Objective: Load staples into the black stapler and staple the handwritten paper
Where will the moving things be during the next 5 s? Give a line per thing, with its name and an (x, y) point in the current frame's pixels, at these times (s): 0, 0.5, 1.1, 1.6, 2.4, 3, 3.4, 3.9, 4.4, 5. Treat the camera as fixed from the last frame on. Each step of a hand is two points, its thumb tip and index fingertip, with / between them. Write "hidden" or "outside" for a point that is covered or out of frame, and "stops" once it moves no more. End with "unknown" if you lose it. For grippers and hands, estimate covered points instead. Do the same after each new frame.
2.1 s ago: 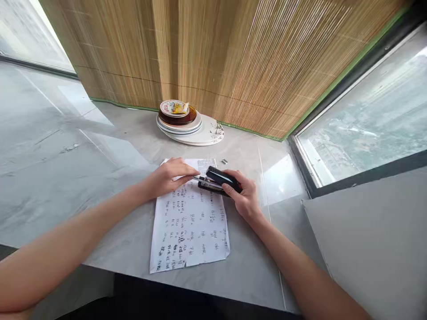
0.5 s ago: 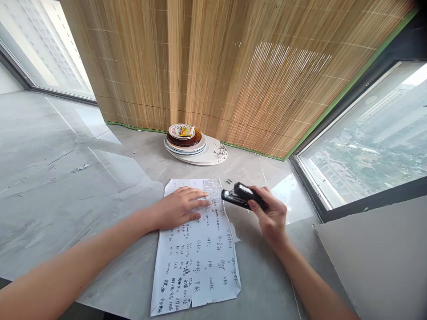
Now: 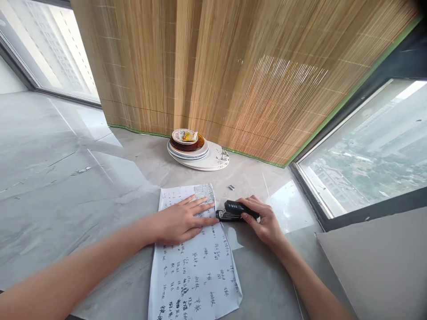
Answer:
black stapler: (238, 212) (246, 208) (235, 216) (222, 218) (218, 219) (218, 219) (218, 221) (219, 222) (235, 214) (198, 224)
left hand: (200, 231)/(221, 223) (198, 233)/(217, 227) (200, 238)/(225, 229) (204, 247)/(224, 237) (206, 248)/(226, 236) unknown
right hand: (242, 211)/(235, 204) (251, 210)/(242, 201) (241, 217)/(230, 208) (232, 222)/(215, 212) (230, 221)/(210, 213) (228, 220)/(211, 212) (228, 220)/(210, 212) (227, 227)/(205, 215) (236, 216)/(228, 205) (196, 227)/(206, 230)

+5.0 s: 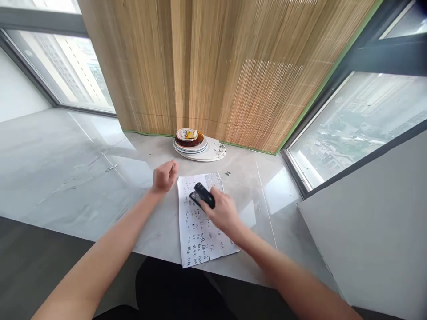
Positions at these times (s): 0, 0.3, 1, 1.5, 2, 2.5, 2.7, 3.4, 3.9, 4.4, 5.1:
black stapler: (203, 196) (209, 200) (198, 209) (198, 209) (198, 209) (198, 209) (195, 209) (192, 200) (193, 199) (191, 200) (188, 199)
small staple strips: (228, 173) (228, 173) (192, 170) (167, 168) stops
left hand: (175, 164)/(176, 173) (165, 172)/(167, 174) (118, 196)/(117, 187) (117, 197)/(117, 188) (158, 198)/(167, 190) (173, 202)/(182, 193) (173, 201)/(183, 192) (170, 201)/(182, 194) (169, 192)/(178, 190) (161, 190)/(175, 192) unknown
right hand: (202, 199)/(209, 201) (211, 205)/(215, 206) (195, 181)/(200, 169) (161, 179)/(170, 165) (195, 176)/(201, 165) (197, 188)/(198, 194) (197, 218)/(197, 209) (214, 188)/(211, 200) (213, 190)/(222, 202) (205, 194)/(204, 195) (197, 208)/(189, 201)

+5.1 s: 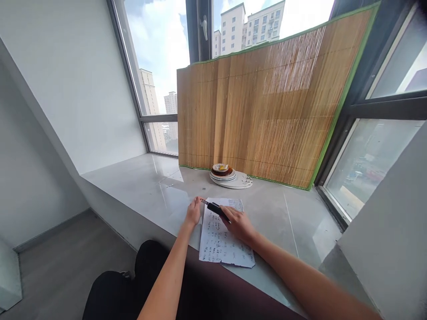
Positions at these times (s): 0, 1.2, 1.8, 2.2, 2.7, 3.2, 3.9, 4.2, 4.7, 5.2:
small staple strips: (204, 188) (204, 188) (204, 188) (204, 188) (204, 188) (202, 192) (193, 189) (196, 192) (192, 192) (191, 193)
small staple strips: hidden (208, 218) (207, 217) hidden hidden hidden (247, 197) stops
right hand: (224, 216)/(218, 208) (229, 211)/(220, 204) (221, 210)/(221, 200) (219, 210)/(212, 209) (250, 199)/(245, 199) (248, 200)/(241, 196) (248, 191)/(256, 200) (246, 193)/(258, 201) (246, 204)/(256, 205) (245, 205)/(254, 207)

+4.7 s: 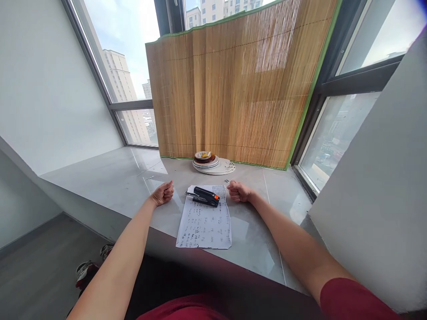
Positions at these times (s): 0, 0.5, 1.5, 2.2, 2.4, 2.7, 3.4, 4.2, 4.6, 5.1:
left hand: (172, 181)/(164, 191) (173, 182)/(163, 193) (187, 190)/(190, 187) (191, 193)/(193, 194) (191, 193)/(193, 194) (191, 193)/(193, 194) stops
right hand: (226, 187)/(237, 188) (225, 189)/(235, 190) (206, 200)/(207, 195) stops

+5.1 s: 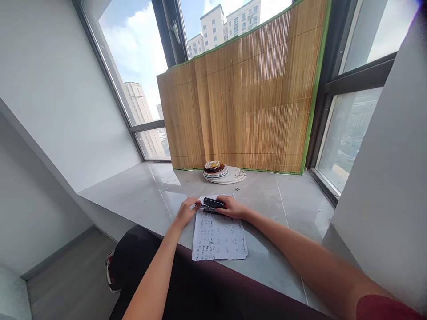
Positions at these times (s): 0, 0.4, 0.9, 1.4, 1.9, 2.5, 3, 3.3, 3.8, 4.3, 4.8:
black stapler: (214, 205) (214, 206) (212, 205) (212, 206) (212, 206) (213, 205) (211, 205) (207, 208) (215, 214) (165, 239) (165, 239)
left hand: (200, 205)/(202, 206) (196, 202)/(202, 200) (200, 202)/(200, 203) (198, 202)/(202, 201) (199, 205)/(202, 205) (199, 205)/(199, 199) (201, 206)/(199, 201) (203, 208)/(202, 205) (194, 205)/(197, 203) (188, 205)/(194, 204) (182, 205)/(187, 202)
right hand: (216, 210)/(218, 207) (216, 210)/(218, 207) (216, 210)/(218, 207) (216, 210)/(218, 207) (216, 210)/(219, 207) (217, 206)/(217, 205) (217, 206)/(216, 203) (213, 209)/(212, 207) (222, 214)/(226, 214) (227, 198)/(225, 195) (198, 202)/(192, 196)

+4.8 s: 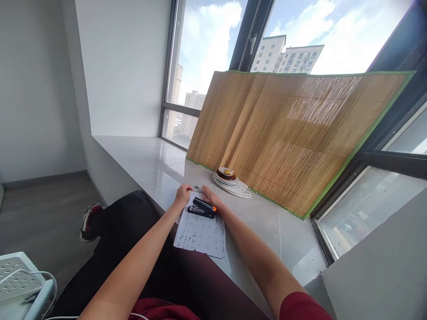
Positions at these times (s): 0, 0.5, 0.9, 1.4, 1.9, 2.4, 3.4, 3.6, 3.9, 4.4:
black stapler: (202, 208) (202, 208) (202, 208) (249, 209) (249, 208) (240, 205) (224, 206) (223, 209) (237, 207) (248, 197)
handwritten paper: (202, 227) (202, 227) (202, 227) (202, 227) (217, 226) (213, 227) stops
left hand: (188, 192)/(193, 192) (201, 202)/(206, 203) (200, 202)/(204, 203) (199, 200)/(204, 201) (208, 205)/(213, 207) (223, 225)/(230, 220) (224, 227)/(229, 222) (225, 228)/(229, 222) (223, 227)/(228, 222) (220, 223)/(224, 217)
right hand: (201, 197)/(198, 188) (216, 199)/(212, 194) (229, 212)/(224, 206) (223, 215)/(220, 204) (242, 214)/(239, 205) (236, 211)/(231, 203) (226, 209)/(220, 205) (225, 211)/(218, 208) (233, 211)/(228, 202) (236, 200)/(241, 204)

